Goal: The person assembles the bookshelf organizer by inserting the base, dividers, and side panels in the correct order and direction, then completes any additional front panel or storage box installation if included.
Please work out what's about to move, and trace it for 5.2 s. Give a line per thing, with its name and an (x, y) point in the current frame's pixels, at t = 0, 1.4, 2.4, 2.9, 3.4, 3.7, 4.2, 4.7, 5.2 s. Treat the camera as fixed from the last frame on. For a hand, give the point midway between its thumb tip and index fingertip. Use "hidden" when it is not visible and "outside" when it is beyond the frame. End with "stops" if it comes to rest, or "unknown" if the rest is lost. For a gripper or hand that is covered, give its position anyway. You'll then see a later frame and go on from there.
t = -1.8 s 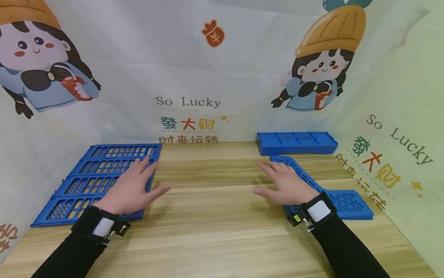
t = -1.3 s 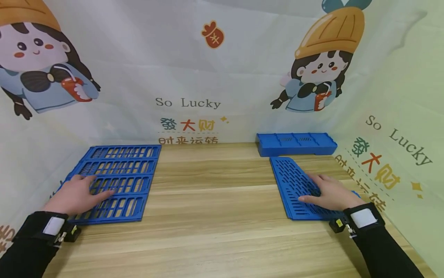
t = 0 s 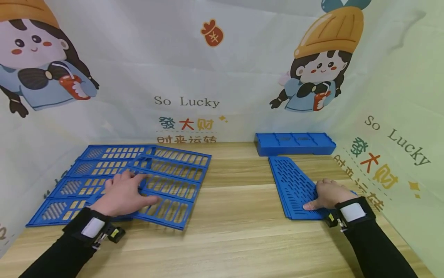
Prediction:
blue slotted base panel: (158, 184) (201, 200) (206, 205) stops
blue L-shaped divider: (304, 190) (301, 187) hidden (260, 144) (256, 143) (256, 144) (247, 140) (249, 143) (245, 141)
left hand: (155, 183) (187, 204) (190, 210) (189, 210) (187, 204) (179, 200) (179, 202) stops
right hand: (300, 192) (299, 179) unknown

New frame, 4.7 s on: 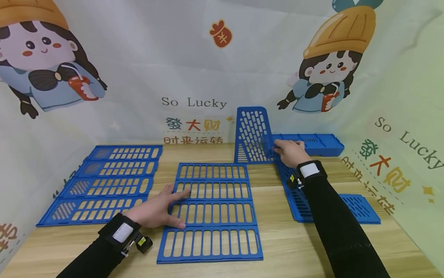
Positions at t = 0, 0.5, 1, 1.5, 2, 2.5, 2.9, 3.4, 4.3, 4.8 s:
left hand: (186, 202) (187, 204) (185, 205) (187, 205) (186, 205) (186, 206) (197, 201) (208, 202) stops
right hand: (268, 150) (262, 145) (261, 148) (257, 147) (256, 149) (266, 150) (263, 152) (265, 150) (255, 153) (248, 155)

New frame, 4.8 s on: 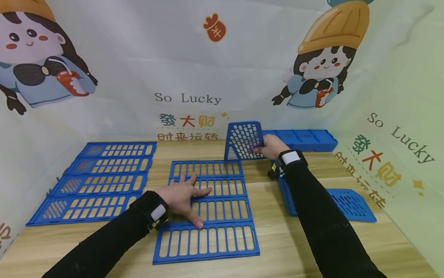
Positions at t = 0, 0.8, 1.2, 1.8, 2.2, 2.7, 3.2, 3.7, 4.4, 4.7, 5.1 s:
blue L-shaped divider: (248, 145) (212, 140) (197, 141) stops
blue L-shaped divider: (289, 195) (289, 195) (289, 195) (289, 195) (302, 185) (304, 188) (306, 182) (267, 149) (266, 151) (268, 154) (234, 153)
right hand: (243, 151) (239, 147) (240, 147) (252, 151) (290, 177) (299, 189) (298, 174) (270, 146) (276, 152) (282, 157) (257, 157)

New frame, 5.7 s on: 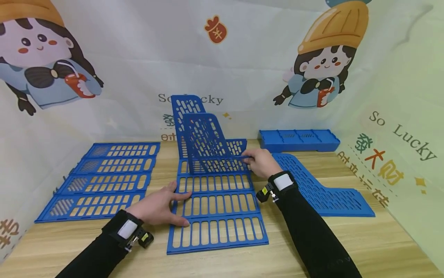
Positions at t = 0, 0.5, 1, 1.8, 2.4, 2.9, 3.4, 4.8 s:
blue L-shaped divider: (210, 153) (197, 157) (197, 152) stops
blue L-shaped divider: (310, 186) (310, 186) (310, 186) (305, 187) (302, 183) (285, 151) (277, 163) hidden
right hand: (236, 157) (224, 157) (240, 155) (300, 185) (299, 180) (287, 162) (280, 166) unknown

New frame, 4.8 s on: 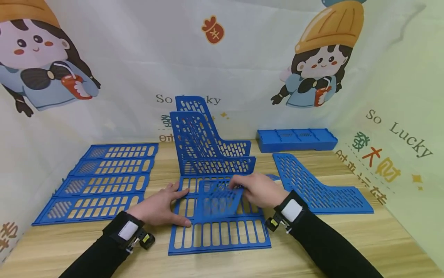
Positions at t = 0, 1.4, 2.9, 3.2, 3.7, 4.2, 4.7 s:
blue L-shaped divider: hidden (273, 167) (194, 172) (193, 164) stops
blue L-shaped divider: (307, 185) (307, 185) (307, 185) (307, 185) (304, 188) (305, 183) (295, 172)

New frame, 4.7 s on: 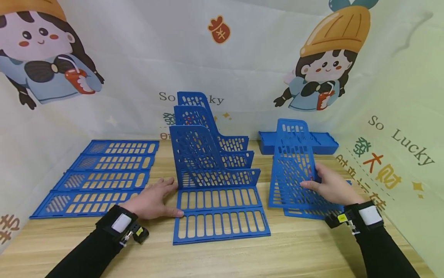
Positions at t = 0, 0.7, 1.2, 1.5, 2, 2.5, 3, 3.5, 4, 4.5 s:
blue slotted base panel: (218, 194) (218, 194) (218, 194) (218, 194) (218, 194) (215, 194) (216, 189) (216, 180) stops
blue L-shaped divider: (298, 175) (288, 176) (274, 182) (253, 185) (225, 188) (195, 191) (196, 182) (199, 172) stops
blue L-shaped divider: (302, 212) (302, 212) (302, 212) (302, 212) (302, 212) (302, 212) (302, 212) (302, 212) (305, 192) (297, 180)
right hand: (291, 173) (290, 181) (279, 190) (262, 193) (238, 194) (214, 194) (214, 186) (236, 168) (301, 196) (292, 186)

